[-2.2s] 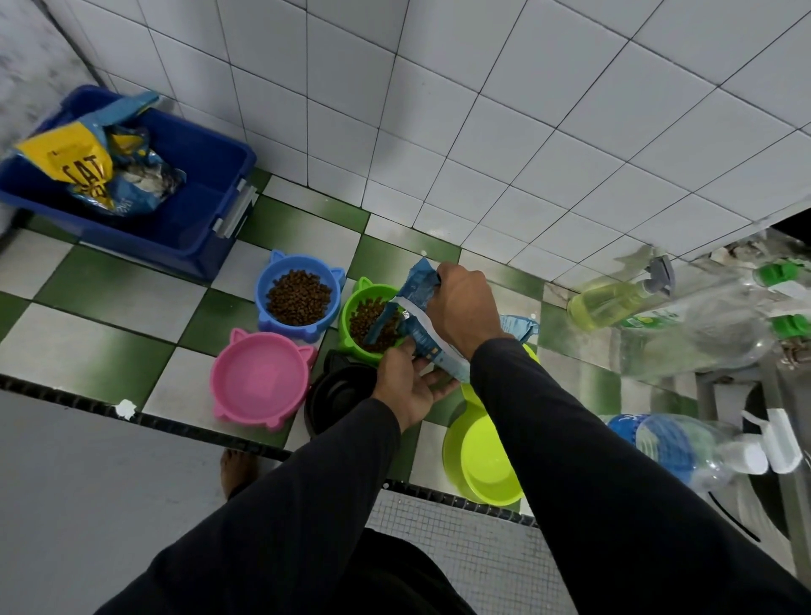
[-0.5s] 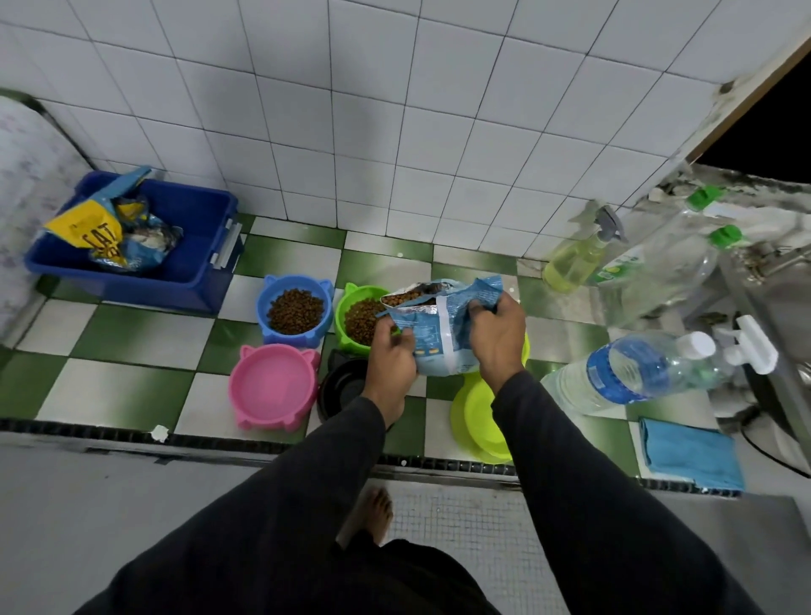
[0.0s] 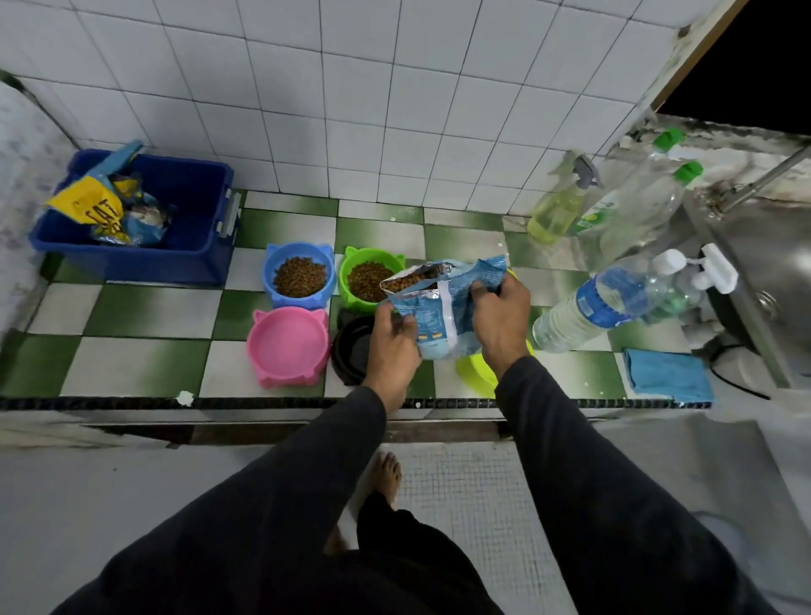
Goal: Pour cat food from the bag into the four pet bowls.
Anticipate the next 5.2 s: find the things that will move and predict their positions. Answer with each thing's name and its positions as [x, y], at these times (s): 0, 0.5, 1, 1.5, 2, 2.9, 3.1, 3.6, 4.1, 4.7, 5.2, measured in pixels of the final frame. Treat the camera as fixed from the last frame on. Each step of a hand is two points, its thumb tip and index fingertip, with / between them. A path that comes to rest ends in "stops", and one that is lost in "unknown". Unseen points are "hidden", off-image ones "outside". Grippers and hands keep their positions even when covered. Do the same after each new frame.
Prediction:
blue cat food bag with white stripe: [445, 308] [430, 347] [422, 357] [409, 352] [398, 350] [399, 349] [398, 348] [401, 348] [398, 345] stops
left hand: [414, 318]/[412, 302] [407, 361]/[404, 347] [403, 371]/[409, 364] [403, 370]/[416, 362] [400, 369]/[414, 362] [397, 365]/[413, 365] [398, 365]/[413, 364] [401, 363]/[414, 362] [396, 363]/[412, 361] [393, 359]/[411, 360] [397, 355]/[417, 357]
right hand: [474, 286]/[468, 280] [464, 318]/[464, 323] [452, 325]/[455, 333] [425, 320]/[426, 320] [411, 318]/[413, 313] [411, 315]/[414, 310] [411, 315]/[414, 310] [409, 313]/[414, 309] stops

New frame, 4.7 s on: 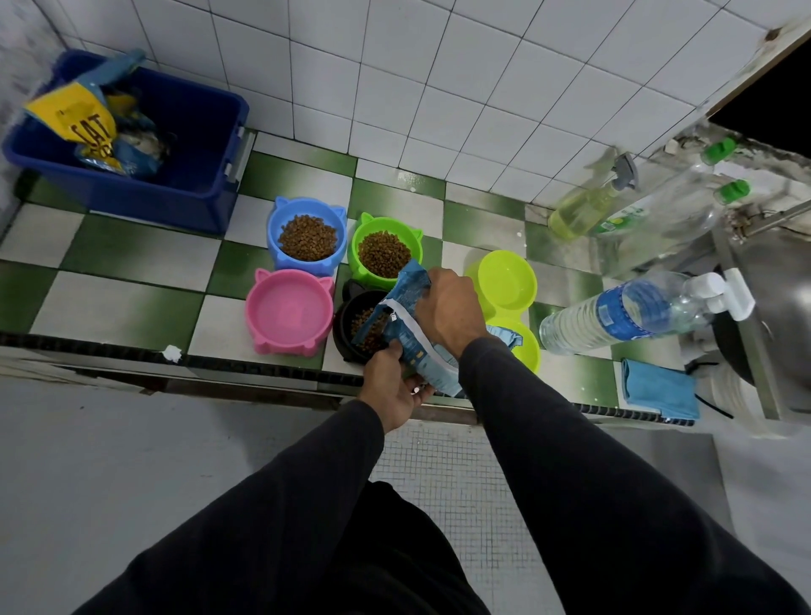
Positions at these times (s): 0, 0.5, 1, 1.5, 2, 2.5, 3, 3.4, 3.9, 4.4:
blue cat food bag with white stripe: [409, 330] [410, 325] [412, 326] [417, 331] [440, 345] [439, 355] [404, 336] [372, 321] [347, 314] [330, 310]
left hand: [401, 343]/[417, 346] [405, 339]/[424, 343] [401, 338]/[423, 339] [404, 341]/[418, 339] [415, 350]/[421, 342] [405, 350]/[414, 349] [370, 335]/[378, 328] [344, 335]/[354, 321] [332, 332]/[345, 321] [321, 327]/[339, 318]
right hand: [427, 294]/[430, 293] [427, 292]/[430, 288] [426, 293]/[429, 287] [437, 300]/[434, 297] [475, 321]/[473, 326] [478, 331]/[473, 323] [441, 305]/[435, 298] [407, 288]/[400, 285] [362, 283]/[357, 283] [336, 273]/[333, 275]

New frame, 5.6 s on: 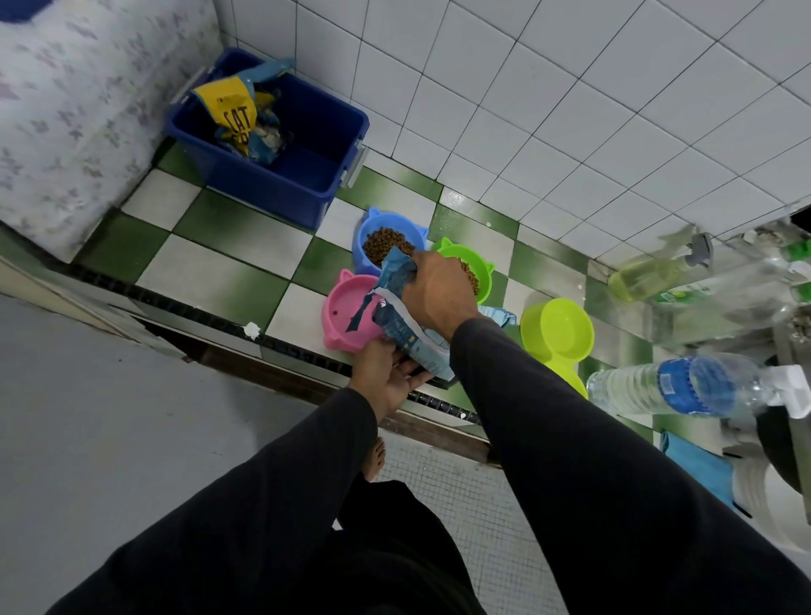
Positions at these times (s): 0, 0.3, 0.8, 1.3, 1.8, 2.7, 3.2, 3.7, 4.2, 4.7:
blue cat food bag with white stripe: [400, 317] [401, 315] [400, 315] [401, 315] [404, 317] [410, 313] [419, 313] [449, 311] [489, 295] [518, 255]
left hand: [404, 336]/[417, 331] [407, 344]/[417, 331] [407, 340]/[417, 332] [406, 340]/[418, 331] [405, 335]/[417, 331] [406, 327]/[418, 325] [410, 326]/[419, 324] [425, 320]/[422, 299] [451, 288]/[454, 268] [480, 237]/[484, 218]
right hand: [411, 278]/[413, 273] [415, 276]/[418, 271] [413, 279]/[415, 277] [412, 279]/[415, 274] [418, 281]/[418, 278] [424, 275]/[424, 273] [436, 276]/[433, 277] [478, 281]/[465, 280] [517, 282]/[514, 275] [543, 254]/[546, 232]

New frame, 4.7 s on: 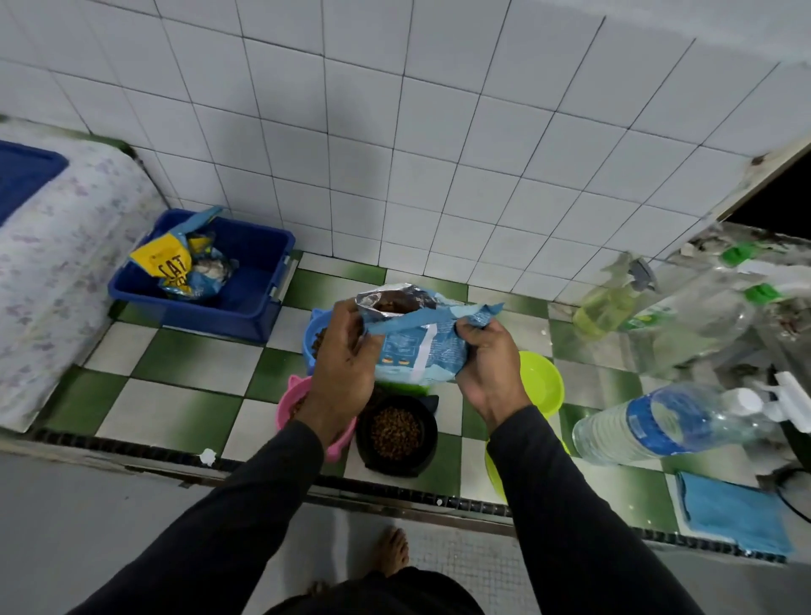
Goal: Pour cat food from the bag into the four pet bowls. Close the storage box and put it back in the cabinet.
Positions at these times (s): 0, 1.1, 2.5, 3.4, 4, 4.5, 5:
blue cat food bag with white stripe: [421, 339] [402, 312] [228, 267] [239, 277] [226, 267] [243, 265] [243, 265]
left hand: [375, 333]/[375, 314] [355, 266]/[346, 286] [226, 211]/[220, 205] [215, 247]/[226, 220] [162, 241]/[179, 229] [28, 238]/[35, 226] outside
right hand: [451, 330]/[445, 310] [446, 288]/[448, 288] [206, 284]/[211, 278] [224, 290]/[241, 271] [198, 245]/[234, 222] [93, 216]/[123, 183] outside

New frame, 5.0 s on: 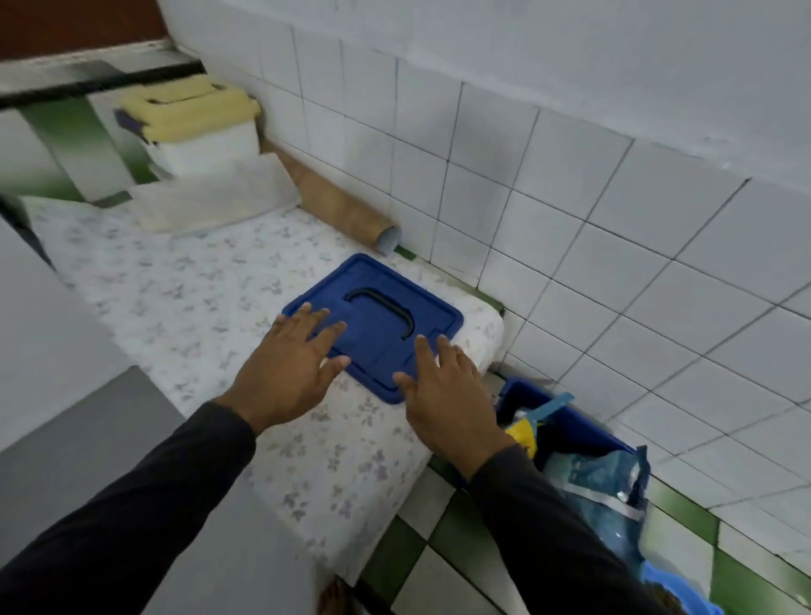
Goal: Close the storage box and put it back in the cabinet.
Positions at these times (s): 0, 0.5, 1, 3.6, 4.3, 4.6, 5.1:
blue box lid with black handle: [374, 325] [380, 330] [385, 338] [529, 465] [530, 464] [529, 463] [526, 457]
left hand: [346, 355]/[339, 319] [330, 304]/[329, 281] [351, 300]/[345, 275] [491, 416]/[496, 395] [487, 421]/[493, 412] [495, 431]/[498, 420] [513, 453]/[514, 420]
right hand: [398, 370]/[424, 331] [388, 341]/[424, 322] [407, 338]/[439, 324] [629, 518]/[627, 487] [608, 518]/[614, 504] [623, 523]/[643, 498] [594, 511]/[620, 480]

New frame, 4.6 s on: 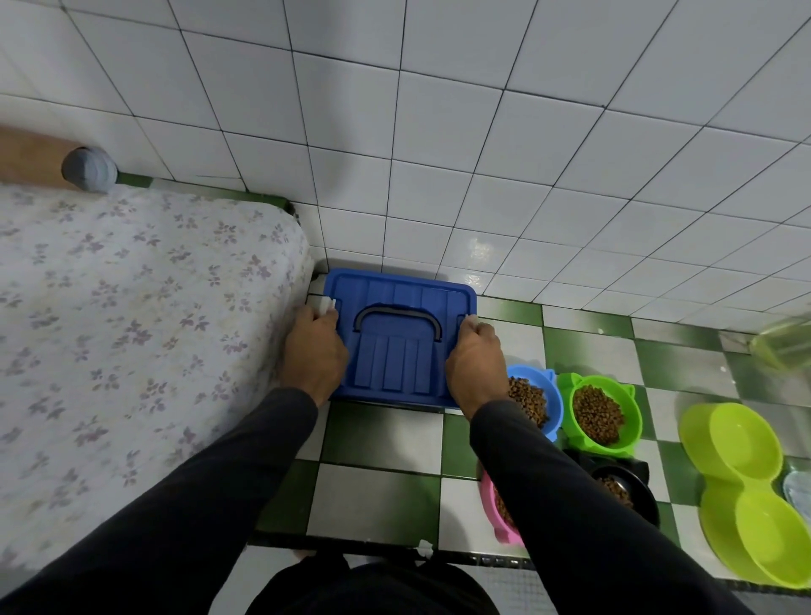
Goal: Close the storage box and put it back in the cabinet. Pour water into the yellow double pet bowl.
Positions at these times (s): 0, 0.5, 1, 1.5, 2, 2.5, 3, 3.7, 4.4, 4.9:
blue box lid with black handle: [397, 337] [393, 334] [374, 321] [374, 321] [374, 321] [374, 321] hidden hidden hidden hidden
clear water bottle with blue label: [800, 492] [800, 492] [800, 492] [800, 492] [800, 492] [800, 492] [800, 492] [800, 492] outside outside
left hand: [330, 334]/[332, 321] [354, 346]/[346, 314] [417, 376]/[409, 336] [546, 407]/[549, 364] [622, 493]/[630, 454] outside outside outside outside outside
right hand: [464, 353]/[474, 324] [435, 358]/[450, 319] [495, 385]/[516, 357] [626, 456]/[654, 436] [737, 599]/[776, 591] outside outside outside outside outside

